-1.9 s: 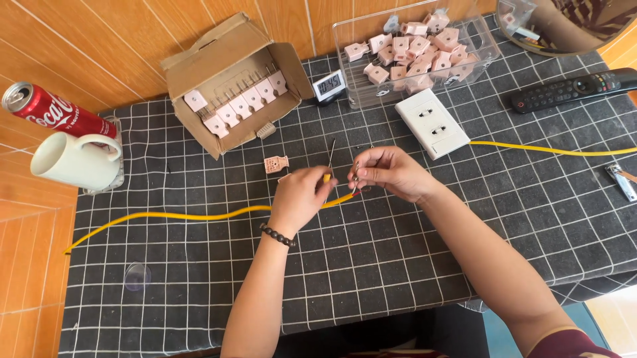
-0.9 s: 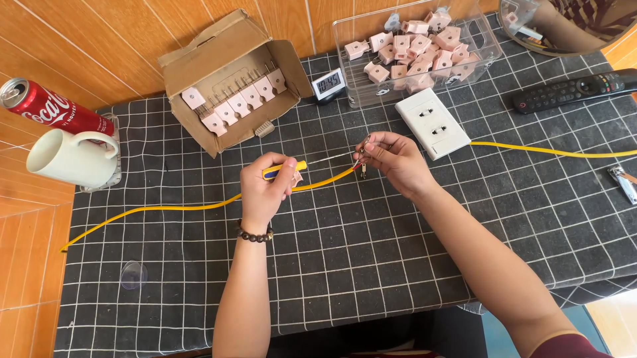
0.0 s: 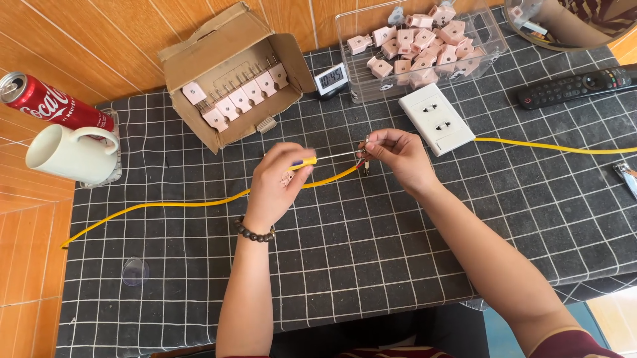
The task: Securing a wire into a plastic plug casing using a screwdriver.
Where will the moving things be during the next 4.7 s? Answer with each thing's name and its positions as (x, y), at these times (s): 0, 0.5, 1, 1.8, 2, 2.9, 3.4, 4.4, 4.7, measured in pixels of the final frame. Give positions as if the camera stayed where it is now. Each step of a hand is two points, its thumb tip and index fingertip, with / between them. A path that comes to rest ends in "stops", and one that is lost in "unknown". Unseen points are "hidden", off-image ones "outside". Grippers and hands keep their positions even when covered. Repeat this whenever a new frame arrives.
yellow-handled screwdriver: (312, 160) (315, 164) (313, 164) (311, 167) (315, 167) (340, 191) stops
metal plug prongs: (363, 154) (365, 153) (366, 153) (365, 154) (365, 155) (366, 154) (360, 147) (363, 138) (361, 137)
left hand: (308, 163)/(313, 151) (307, 162)/(313, 157) (307, 159)/(313, 156) (299, 156)/(310, 168) (309, 161)/(314, 161) (345, 184)/(343, 173) (345, 181)/(342, 171) (350, 183)/(345, 174) (350, 182)/(344, 172)
right hand: (364, 145)/(365, 142) (367, 143)/(368, 140) (371, 138)/(371, 137) (367, 142)/(367, 140) (367, 143)/(368, 140) (372, 138)/(370, 140) (366, 164)/(373, 160) (380, 129)/(375, 129) (374, 134)/(373, 132)

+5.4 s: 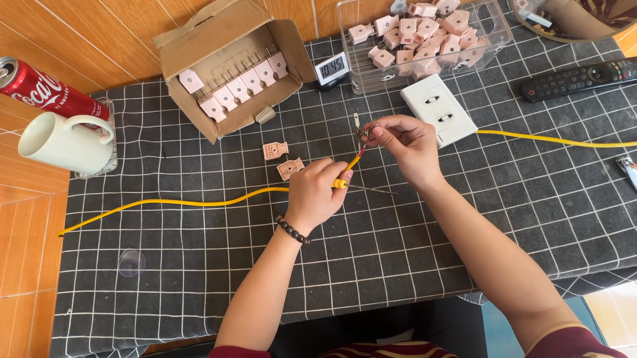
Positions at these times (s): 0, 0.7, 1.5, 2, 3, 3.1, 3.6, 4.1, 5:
yellow-handled screwdriver: (341, 184) (342, 184) (340, 183) (338, 179) (311, 153) (312, 154) (312, 152) (322, 157) (293, 155)
left hand: (351, 175)/(347, 166) (351, 175)/(348, 168) (348, 175)/(345, 167) (345, 173)/(344, 157) (303, 160)/(313, 163) (311, 160)/(311, 143) (308, 157)/(315, 149) (317, 163)/(324, 153) (266, 150)/(267, 140)
right hand: (372, 127)/(369, 125) (371, 132)/(368, 129) (370, 136)/(365, 132) (370, 134)/(363, 132) (368, 144)/(365, 138) (368, 143)/(365, 137) (368, 143)/(365, 137) (372, 142)/(367, 139) (365, 145)/(361, 147)

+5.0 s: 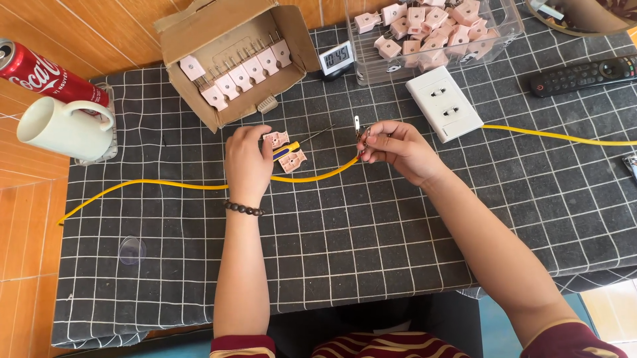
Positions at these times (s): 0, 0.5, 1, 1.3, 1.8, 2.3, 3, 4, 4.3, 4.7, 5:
yellow-handled screwdriver: (294, 146) (296, 133) stops
yellow electrical cable: (211, 187) (211, 189) (210, 198) (212, 199) (211, 193) (209, 194) (205, 199) (212, 196) (219, 197) stops
pink plug casing half: (277, 139) (281, 135) (303, 150) (348, 144) (344, 146) (347, 148) hidden (385, 121) (374, 126) (370, 126) (369, 130)
metal plug prongs: (359, 132) (355, 139) (350, 161) (346, 163) (340, 119) (334, 114) (328, 112) (340, 116) (359, 127) stops
left hand: (267, 141)/(268, 130) (275, 145)/(273, 134) (299, 160)/(296, 157) (338, 167)/(351, 148) (335, 145)/(342, 165) (332, 141)/(341, 154) (333, 146)/(344, 147) (340, 150)/(343, 139) (353, 155)/(354, 153) (355, 159)/(356, 156) (354, 160)/(357, 159)
right hand: (367, 138)/(363, 140) (363, 149)/(359, 149) (357, 176)/(354, 174) (355, 184)/(351, 182) (362, 138)/(362, 130) (345, 189)/(339, 168) (347, 183)/(342, 161) (369, 126)/(363, 118) (364, 137)/(355, 118) (366, 143)/(352, 118) (360, 141)/(350, 123)

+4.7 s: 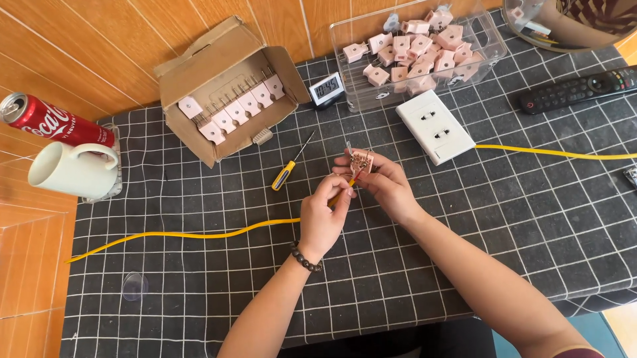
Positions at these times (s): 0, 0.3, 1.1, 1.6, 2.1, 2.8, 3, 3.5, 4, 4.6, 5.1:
yellow electrical cable: (219, 236) (219, 236) (222, 237) (218, 233) (218, 250) (208, 256) (207, 256) (210, 252) (211, 239) (212, 243) (211, 246)
pink plug casing half: (361, 161) (360, 166) (359, 166) (355, 171) (342, 197) (323, 228) (324, 223) (337, 195) (351, 179) stops
pink plug casing half: (340, 180) (340, 180) (340, 180) (340, 180) (340, 180) (340, 180) (337, 181) (317, 179) (308, 177) (331, 187) (336, 190)
left hand: (351, 190)/(352, 187) (351, 191)/(353, 190) (352, 193)/(354, 189) (344, 186)/(344, 189) (335, 179)/(339, 177) (341, 192)/(342, 184) (337, 188)/(332, 178) (313, 179)/(322, 165) (307, 190)/(317, 184) (338, 197)/(338, 176) (344, 199)/(347, 183)
right hand: (361, 174)/(346, 150) (355, 173)/(344, 154) (359, 160)/(345, 149) (348, 172)/(338, 165) (322, 197)/(326, 214) (319, 236)/(308, 228) (319, 232)/(310, 225) (330, 200)/(322, 201) (348, 173)/(334, 176) (339, 176)/(330, 183) (337, 188)/(329, 185)

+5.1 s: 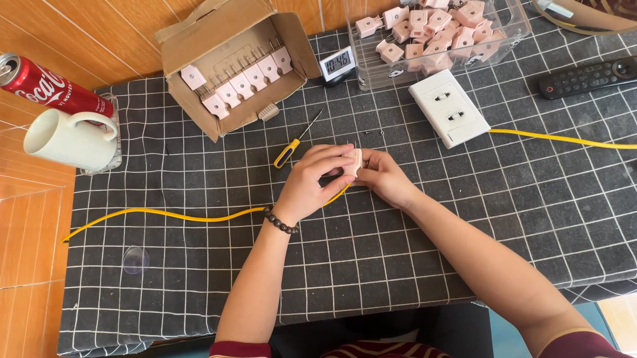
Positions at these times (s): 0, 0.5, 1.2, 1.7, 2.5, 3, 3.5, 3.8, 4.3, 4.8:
yellow electrical cable: (215, 220) (213, 218) (211, 218) (211, 220) (213, 217) (214, 219) (218, 228) (221, 234) (217, 230) (219, 240)
pink plug casing half: (358, 161) (361, 160) (341, 158) (345, 160) (348, 158) (347, 164) (345, 168) (347, 167) (346, 164) (342, 176)
pink plug casing half: (351, 162) (353, 160) (336, 160) (338, 162) (344, 159) (345, 166) (344, 170) (347, 169) (345, 166) (338, 178)
left hand: (352, 178)/(356, 162) (361, 183)/(358, 151) (331, 148)/(332, 146) (335, 150)/(338, 148) (347, 154)/(345, 149) (343, 165)/(343, 138) (344, 173)/(335, 155) (346, 174)/(329, 160) (342, 166)/(330, 160) (340, 157)/(332, 186)
right hand: (345, 167)/(336, 164) (337, 167)/(332, 161) (368, 144)/(367, 124) (366, 143)/(367, 138) (340, 166)/(343, 150) (346, 167)/(344, 151) (346, 172)/(341, 158) (348, 170)/(343, 156) (341, 174)/(337, 190) (349, 175)/(350, 174)

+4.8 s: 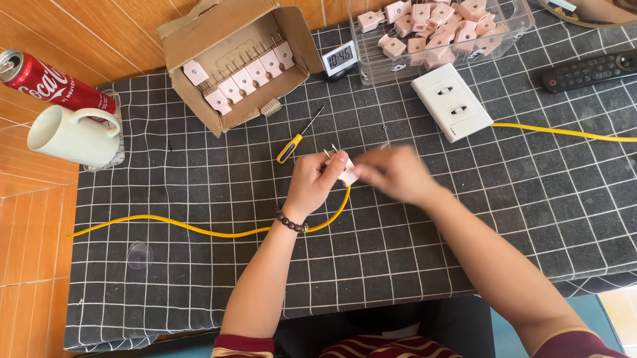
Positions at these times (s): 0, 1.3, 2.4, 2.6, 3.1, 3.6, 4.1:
yellow-handled screwdriver: (298, 138) (298, 138) (298, 138) (298, 138) (297, 140) (329, 147) (333, 158)
yellow electrical cable: (224, 235) (225, 234) (224, 230) (223, 231) (223, 206) (214, 201) (213, 200)
pink plug casing half: (346, 171) (353, 171) (349, 170) (349, 166) (377, 125) stops
pink plug casing half: (344, 171) (351, 172) (347, 170) (347, 166) (375, 126) stops
small metal screw: (385, 127) (377, 147) hidden hidden hidden hidden hidden
left hand: (345, 152)/(336, 181) (352, 156)/(348, 179) (348, 154)/(339, 178) (346, 156)/(340, 175) (293, 157)/(293, 138) (327, 157)/(328, 142) (337, 161)/(335, 154)
right hand: (353, 170)/(355, 169) (383, 150)/(379, 143) (354, 159)/(344, 167) (343, 180)/(344, 170) (369, 137)/(371, 131) stops

